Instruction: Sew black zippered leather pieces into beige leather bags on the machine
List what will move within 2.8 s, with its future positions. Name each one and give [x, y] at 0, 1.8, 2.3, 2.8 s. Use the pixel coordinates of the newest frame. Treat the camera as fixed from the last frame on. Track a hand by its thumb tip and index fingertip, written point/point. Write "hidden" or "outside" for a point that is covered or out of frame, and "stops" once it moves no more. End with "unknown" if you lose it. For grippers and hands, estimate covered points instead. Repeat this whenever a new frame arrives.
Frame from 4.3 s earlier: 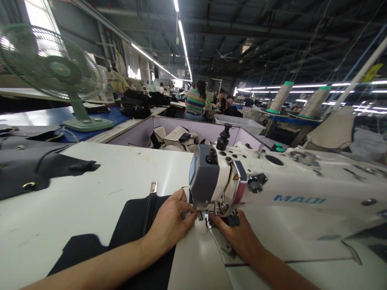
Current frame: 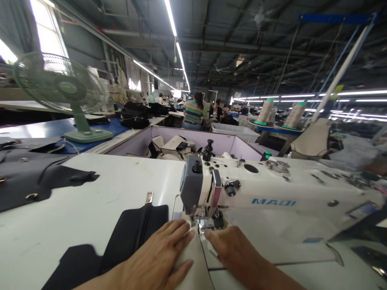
beige leather bag panel: [192, 266] [189, 255] outside outside
left hand: [188, 264]/[198, 235] [189, 258]/[201, 232] [102, 237]/[130, 221] outside

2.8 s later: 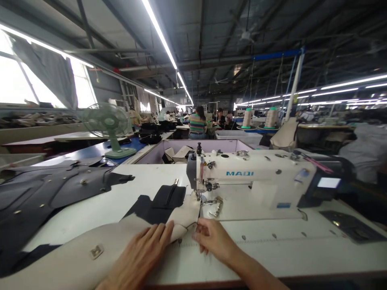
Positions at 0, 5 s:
beige leather bag panel: [121, 242] [144, 202]
black zippered leather piece: [160, 203] [174, 184]
right hand: [191, 239]/[196, 239] [205, 208]/[198, 205]

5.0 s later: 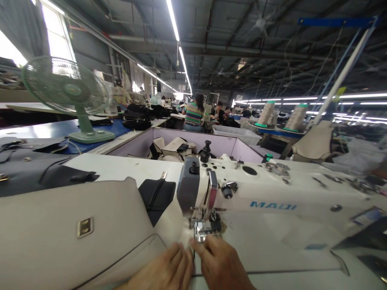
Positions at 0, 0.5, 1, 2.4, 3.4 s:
beige leather bag panel: [91, 238] [94, 224] [87, 241] [80, 223] [82, 230]
black zippered leather piece: [156, 196] [157, 194] [159, 195] [149, 190] [146, 189]
right hand: [203, 247]/[191, 240] [195, 250]/[191, 253] [193, 250]/[191, 258] [196, 244]/[190, 234] [195, 242]/[190, 233]

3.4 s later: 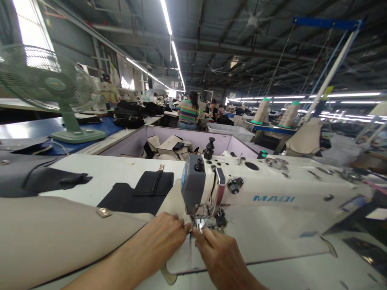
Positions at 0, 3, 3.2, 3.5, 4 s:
beige leather bag panel: [79, 238] [91, 236] [89, 245] [87, 256] [99, 249]
black zippered leather piece: [145, 190] [129, 216] [134, 221] [136, 221] [141, 219]
left hand: [176, 238]/[185, 236] [162, 252]/[174, 226] [161, 252]/[178, 231] [164, 260]/[182, 236] [172, 261]/[194, 250]

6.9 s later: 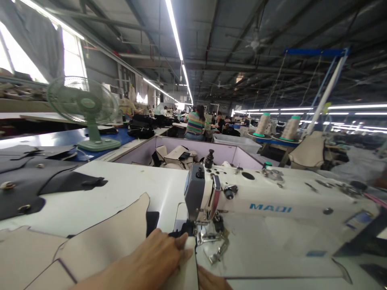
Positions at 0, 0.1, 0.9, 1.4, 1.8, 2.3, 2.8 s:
beige leather bag panel: [109, 246] [108, 246] [111, 247] [118, 238] [116, 236] [115, 237] [113, 238]
black zippered leather piece: [152, 221] [153, 220] [154, 219] [159, 215] stops
left hand: [174, 260]/[182, 262] [175, 260]/[185, 260] [178, 258]/[190, 253] [181, 256]/[189, 251] [179, 253]/[187, 252] [181, 255]/[191, 249] [181, 253]/[190, 246]

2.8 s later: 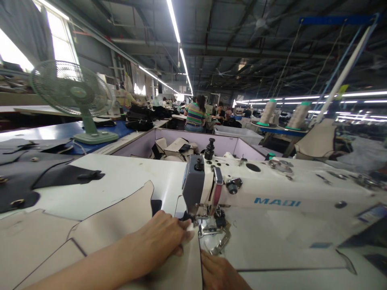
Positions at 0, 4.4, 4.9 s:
beige leather bag panel: [109, 234] hidden [134, 234]
black zippered leather piece: [157, 206] hidden [180, 217]
right hand: [189, 273]/[189, 275] [207, 254]/[207, 249] [206, 265]/[194, 263]

